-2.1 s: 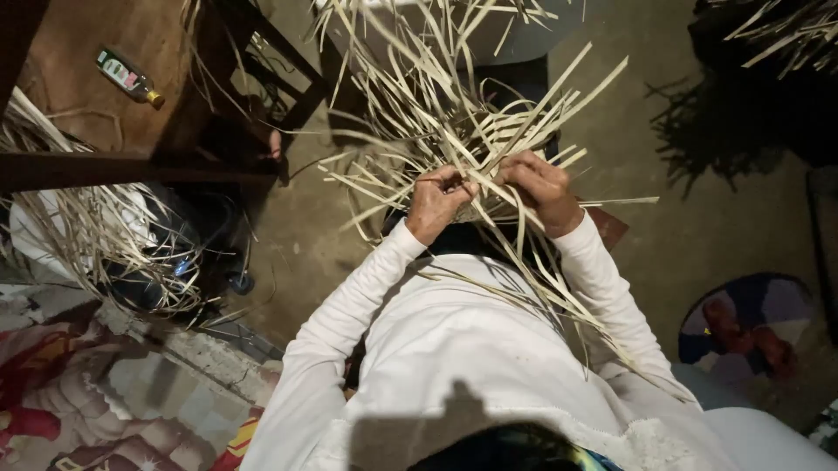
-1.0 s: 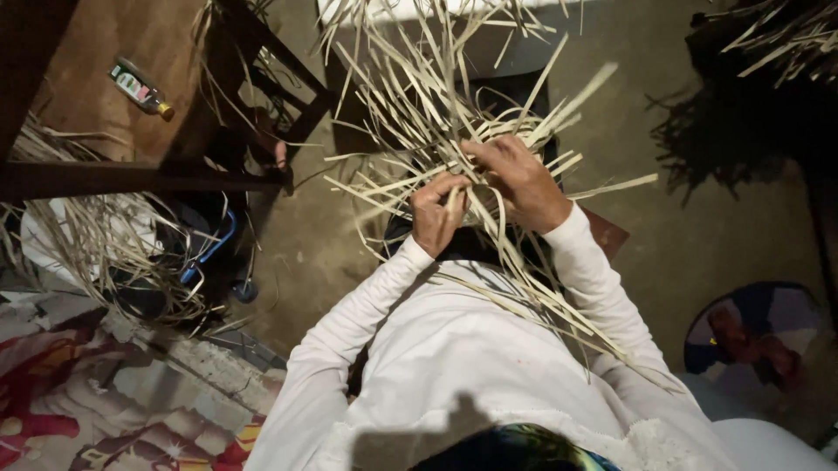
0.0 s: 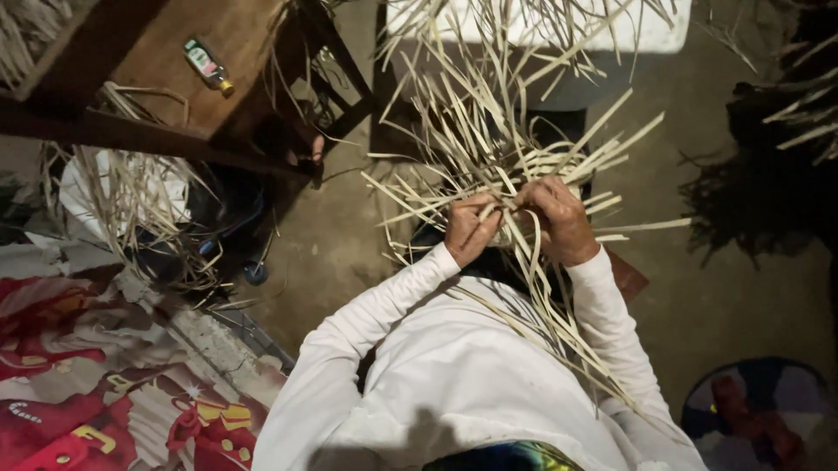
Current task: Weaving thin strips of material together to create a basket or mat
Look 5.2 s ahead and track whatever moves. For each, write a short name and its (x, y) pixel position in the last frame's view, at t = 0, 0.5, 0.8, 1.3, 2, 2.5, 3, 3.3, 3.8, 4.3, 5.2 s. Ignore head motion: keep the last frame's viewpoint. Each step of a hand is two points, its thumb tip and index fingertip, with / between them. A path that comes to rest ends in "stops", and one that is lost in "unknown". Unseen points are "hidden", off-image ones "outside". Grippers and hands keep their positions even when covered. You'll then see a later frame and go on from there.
partly woven straw basket: (505, 187) (511, 187) (515, 187) (517, 188) (518, 185) (520, 183) (524, 185) (526, 179) (532, 179) (530, 181) (524, 185)
left hand: (506, 208)/(509, 209) (503, 212)/(501, 215) (509, 210)/(509, 214) (515, 206)/(512, 215) (527, 202)/(516, 209) (528, 204)/(522, 211) (523, 206)/(522, 209) (521, 212)/(518, 220) (534, 204)/(524, 213) (533, 206)/(523, 213) (532, 212)/(521, 218)
right hand: (516, 208)/(517, 205) (518, 205)/(523, 208) (518, 195)/(525, 199) (524, 227)/(533, 235) (542, 207)/(541, 197) (533, 200)/(533, 199) (553, 218)/(556, 228) (543, 205)/(550, 198) (565, 187)/(565, 183) (554, 205)/(564, 192) (548, 208)/(555, 205)

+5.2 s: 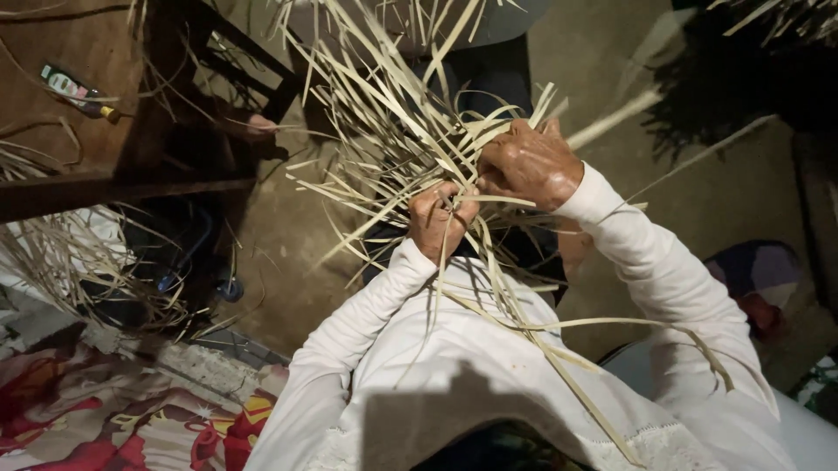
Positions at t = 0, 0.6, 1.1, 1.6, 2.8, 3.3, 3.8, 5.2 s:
left hand: (470, 192)/(460, 201) (467, 186)/(460, 190) (473, 193)/(463, 194) (471, 182)/(468, 179) (436, 190)/(431, 196) (431, 190)/(431, 197) (432, 202)/(440, 199) (451, 206)/(448, 203)
right hand: (488, 181)/(494, 175) (505, 190)/(516, 199) (488, 203)/(492, 188) (497, 244)/(481, 214) (447, 202)/(442, 176) (459, 204)/(439, 185) (437, 198)/(450, 198) (459, 187)/(476, 188)

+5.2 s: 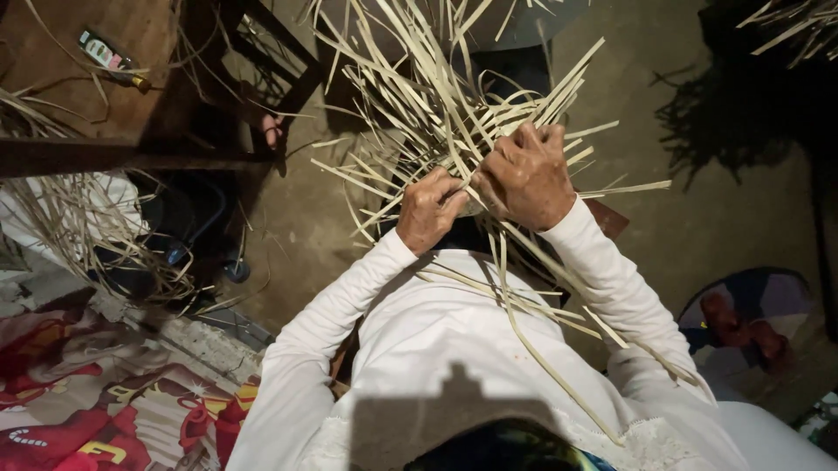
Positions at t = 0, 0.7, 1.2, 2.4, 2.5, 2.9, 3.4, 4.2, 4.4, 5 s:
left hand: (468, 191)/(466, 188) (456, 177)/(447, 177) (455, 187)/(461, 180) (464, 170)/(464, 180) (465, 173)/(466, 180) (466, 175)/(466, 182) (470, 180)/(469, 184) (472, 184)/(471, 186) (472, 183)/(475, 187) (466, 176)/(471, 176)
right hand: (479, 170)/(495, 173) (486, 163)/(490, 168) (456, 172)/(467, 172) (480, 177)/(476, 173) (478, 175)/(474, 175) (509, 211)/(493, 182) (480, 194)/(484, 183) (480, 180)/(494, 184) (480, 177)/(493, 184) (477, 175)/(486, 172)

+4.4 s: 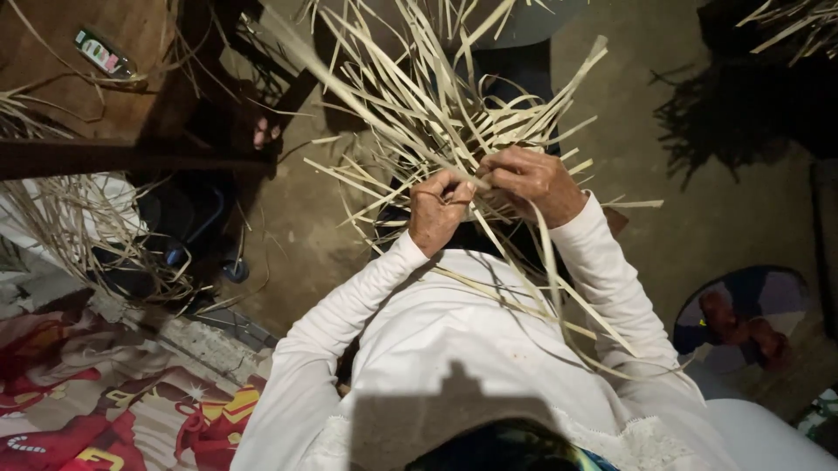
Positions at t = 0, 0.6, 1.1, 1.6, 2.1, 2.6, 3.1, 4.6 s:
left hand: (471, 185)/(473, 188) (465, 178)/(470, 178) (466, 175)/(461, 171) (472, 179)/(470, 181) (464, 181)/(464, 191) (465, 173)/(468, 177) stops
right hand: (479, 179)/(492, 186) (476, 177)/(484, 174) (467, 173)/(481, 165) (468, 179)/(486, 175) (475, 214)/(495, 206) (573, 202)/(569, 203) (490, 187)/(494, 171) (491, 194)/(501, 194)

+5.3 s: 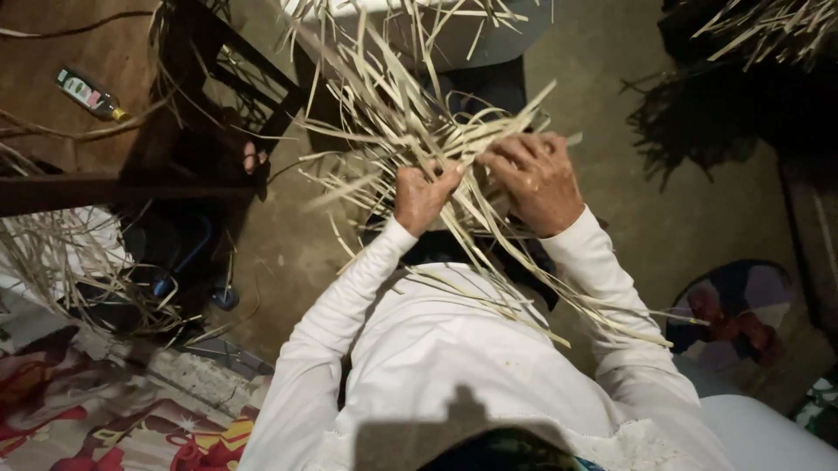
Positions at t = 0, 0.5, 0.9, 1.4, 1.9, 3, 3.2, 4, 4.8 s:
left hand: (467, 163)/(459, 168) (470, 178)/(457, 182) (475, 181)/(466, 178) (461, 190)/(451, 187) (467, 182)/(449, 181) (472, 189)/(463, 188) (466, 186)/(453, 188) (431, 189)/(428, 200) (435, 200)/(428, 203)
right hand: (487, 169)/(483, 157) (487, 181)/(498, 185) (485, 200)/(475, 181) (507, 186)/(503, 168) (476, 189)/(478, 181) (485, 206)/(469, 194) (490, 170)/(480, 154) (452, 198)/(450, 194) (435, 198)/(446, 200)

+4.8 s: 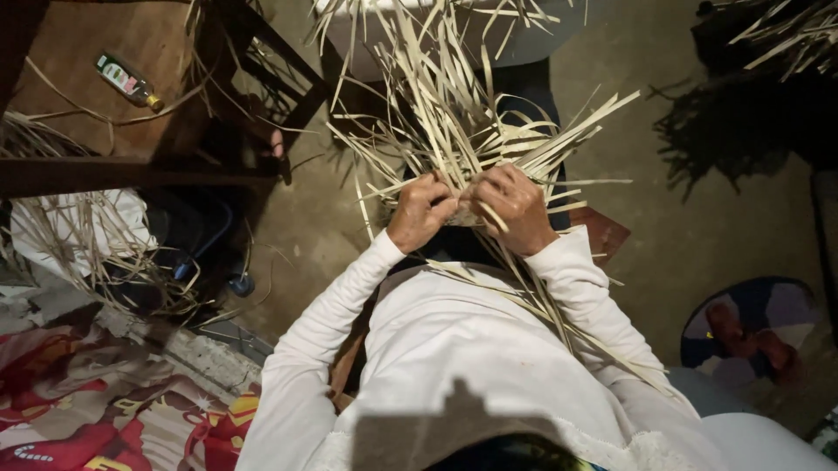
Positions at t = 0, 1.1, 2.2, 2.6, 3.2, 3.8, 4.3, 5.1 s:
left hand: (459, 200)/(452, 203) (465, 202)/(460, 196) (464, 194)/(465, 195) (463, 191)/(463, 193) (460, 193)/(463, 200) (458, 202)/(453, 209) (460, 200)/(469, 200) (468, 191)/(467, 199)
right hand: (461, 199)/(471, 201) (480, 182)/(495, 191) (472, 178)/(482, 178) (474, 192)/(472, 187) (468, 208)/(471, 204) (456, 183)/(472, 188) (465, 228)/(472, 228) (469, 199)/(473, 196)

